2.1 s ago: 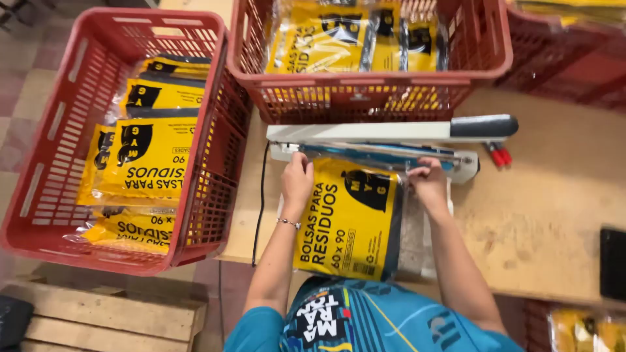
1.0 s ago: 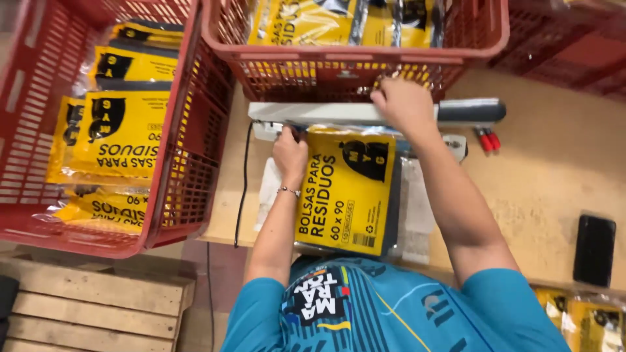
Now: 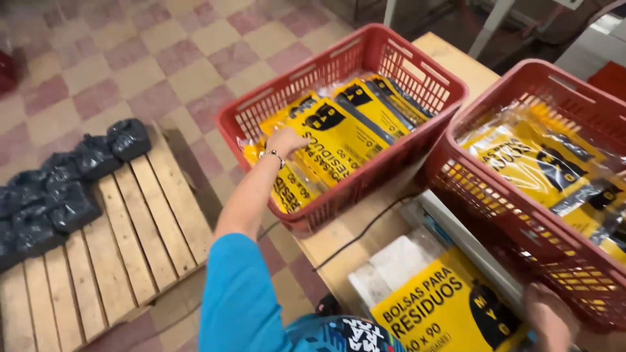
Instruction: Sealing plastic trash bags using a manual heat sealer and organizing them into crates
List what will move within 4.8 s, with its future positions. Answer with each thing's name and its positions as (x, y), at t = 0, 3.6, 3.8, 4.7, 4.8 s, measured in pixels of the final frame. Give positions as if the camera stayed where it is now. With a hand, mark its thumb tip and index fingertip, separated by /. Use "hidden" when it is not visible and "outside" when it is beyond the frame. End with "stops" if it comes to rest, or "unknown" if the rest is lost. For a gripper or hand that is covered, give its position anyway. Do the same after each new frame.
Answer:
yellow trash bag pack: (450, 308) hidden (540, 166) stops
yellow trash bag pack: (333, 139) (351, 144) (346, 138) (485, 223) (498, 280)
yellow trash bag pack: hidden hidden hidden (387, 289) (397, 306)
white heat sealer lever with black handle: (494, 264) (534, 281) stops
left hand: (312, 141)/(300, 145) (311, 129)/(302, 132) (313, 124)/(305, 125) (476, 206)/(483, 191) (482, 262)/(486, 245)

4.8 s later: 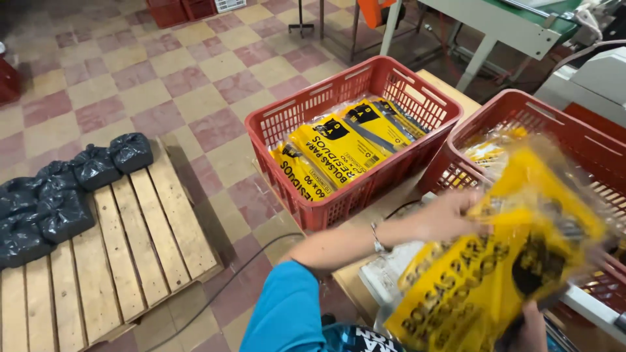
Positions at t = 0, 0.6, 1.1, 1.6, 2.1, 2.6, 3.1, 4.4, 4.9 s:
yellow trash bag pack: (494, 269) (421, 342) (425, 332) (435, 341) (437, 325) (431, 327) (431, 326) (444, 325) (453, 324)
yellow trash bag pack: (416, 269) (384, 304) (471, 269) hidden hidden hidden (403, 340) stops
white heat sealer lever with black handle: (524, 278) (524, 278) (524, 278) (524, 278) (524, 278) (524, 278) (524, 278) (497, 286) (502, 289)
left hand: (485, 230)/(487, 218) (423, 257)/(422, 253) (435, 259)/(430, 251) (428, 245)/(425, 240) (446, 255)/(442, 252) (442, 250)/(437, 249) (445, 246)/(432, 248) (443, 276)/(430, 270) (451, 279)/(440, 279)
right hand: (511, 307)/(511, 307) outside (511, 335)/(512, 335) (527, 345)/(526, 343) (534, 333)/(533, 336) (524, 331)/(526, 335) (530, 333)/(535, 335) (514, 278)/(515, 288) (517, 280)/(517, 290)

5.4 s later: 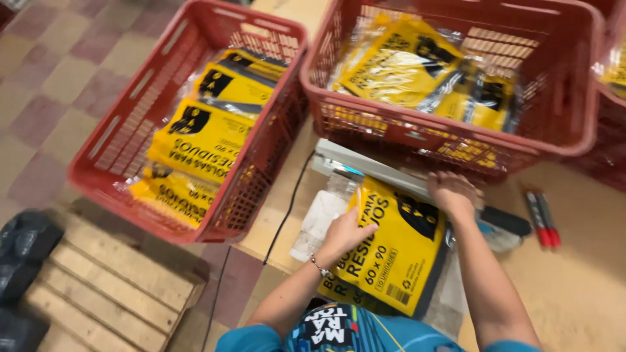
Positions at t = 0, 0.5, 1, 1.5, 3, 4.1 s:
yellow trash bag pack: (393, 246) (385, 236) (356, 218) (424, 47) (476, 93) (476, 93)
yellow trash bag pack: (342, 290) (342, 290) (398, 273) (381, 259) (386, 250) (391, 248)
white heat sealer lever with black handle: (421, 188) (424, 183) (439, 178) (439, 178) (439, 180) (428, 191)
left hand: (382, 227)/(364, 220) (378, 227)/(361, 218) (353, 224)/(348, 221) outside (354, 191)/(350, 187) (229, 133)/(225, 144)
right hand: (432, 174)/(436, 179) (433, 170)/(438, 174) (433, 270)/(433, 268) (426, 271)/(434, 264) (441, 164)/(451, 168) (445, 175)/(450, 184)

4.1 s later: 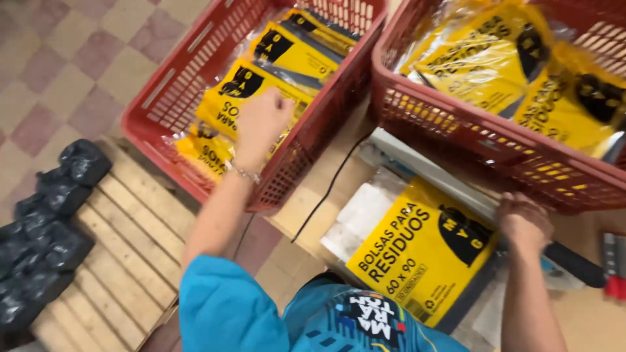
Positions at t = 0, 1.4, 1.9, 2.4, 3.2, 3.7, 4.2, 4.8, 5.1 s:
yellow trash bag pack: (425, 254) (423, 248) (403, 240) (565, 113) stops
yellow trash bag pack: (245, 103) hidden hidden (288, 221) (423, 276) (416, 270) (423, 265) (420, 257) (423, 256)
white heat sealer lever with black handle: (484, 205) (501, 197) stops
right hand: (510, 193)/(511, 202) (460, 254)/(495, 270) (434, 253)/(450, 264) outside (457, 290)/(475, 290) (500, 253)/(504, 255) (512, 243)/(515, 245) (507, 235)/(514, 238) (515, 225)/(519, 230)

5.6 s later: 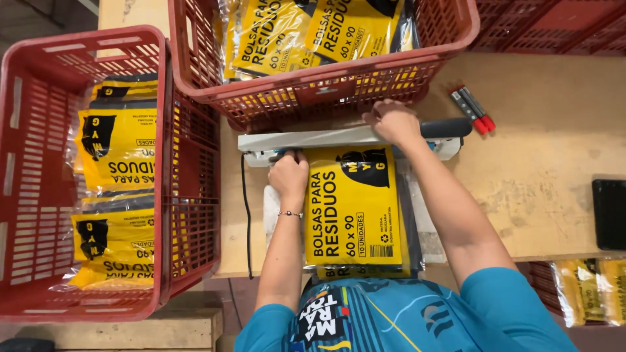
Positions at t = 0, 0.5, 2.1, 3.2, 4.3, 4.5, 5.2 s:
yellow trash bag pack: (355, 205) (355, 215) (353, 206) outside (365, 25) stops
yellow trash bag pack: (360, 272) (360, 272) (360, 272) (358, 225) (357, 215) (357, 210) (354, 206)
white heat sealer lever with black handle: (354, 136) (351, 141) (352, 139) (366, 127) (366, 127) (366, 127) (361, 133)
left hand: (299, 154)/(295, 161) (306, 178)/(299, 185) (329, 195)/(322, 194) outside (306, 176)/(300, 178) (304, 167)/(295, 167) (300, 162)/(292, 164)
right hand: (365, 118)/(375, 119) (363, 124)/(375, 126) (361, 123)/(370, 123) (400, 214)/(401, 212) (399, 162)/(409, 148) (400, 154)/(410, 143) (354, 118)/(371, 115)

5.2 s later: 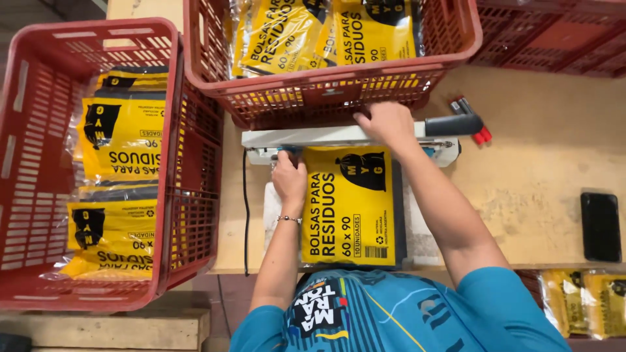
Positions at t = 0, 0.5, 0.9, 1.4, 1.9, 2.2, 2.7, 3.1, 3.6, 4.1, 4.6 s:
yellow trash bag pack: (350, 205) (351, 208) (351, 208) (351, 208) (351, 208) (347, 206) (343, 203) (347, 202) (336, 212) (300, 34) (330, 36)
yellow trash bag pack: (122, 139) (122, 139) (122, 139) (126, 137) (123, 144) (97, 151) (53, 231) (98, 253) (133, 289) (240, 280) (358, 220)
white heat sealer lever with black handle: (362, 132) (357, 141) (358, 141) (360, 141) (354, 142) (362, 126) stops
left hand: (300, 159)/(292, 160) (269, 170)/(259, 176) (123, 139)/(122, 146) (161, 96)/(161, 91) (136, 123)/(137, 120) (75, 137)/(74, 132) outside (74, 318)/(87, 315) (139, 331)/(131, 334) (308, 285)/(290, 310) (320, 217)/(316, 199)
right hand: (356, 117)/(372, 116) (357, 125)/(370, 127) (358, 124)/(368, 127) (360, 125)/(371, 124) (356, 121)/(368, 122) (343, 168)/(363, 158) (355, 191)/(400, 182) (366, 193)/(395, 187) (365, 210)/(370, 214) (395, 46)/(402, 42) (386, 173)/(391, 166)

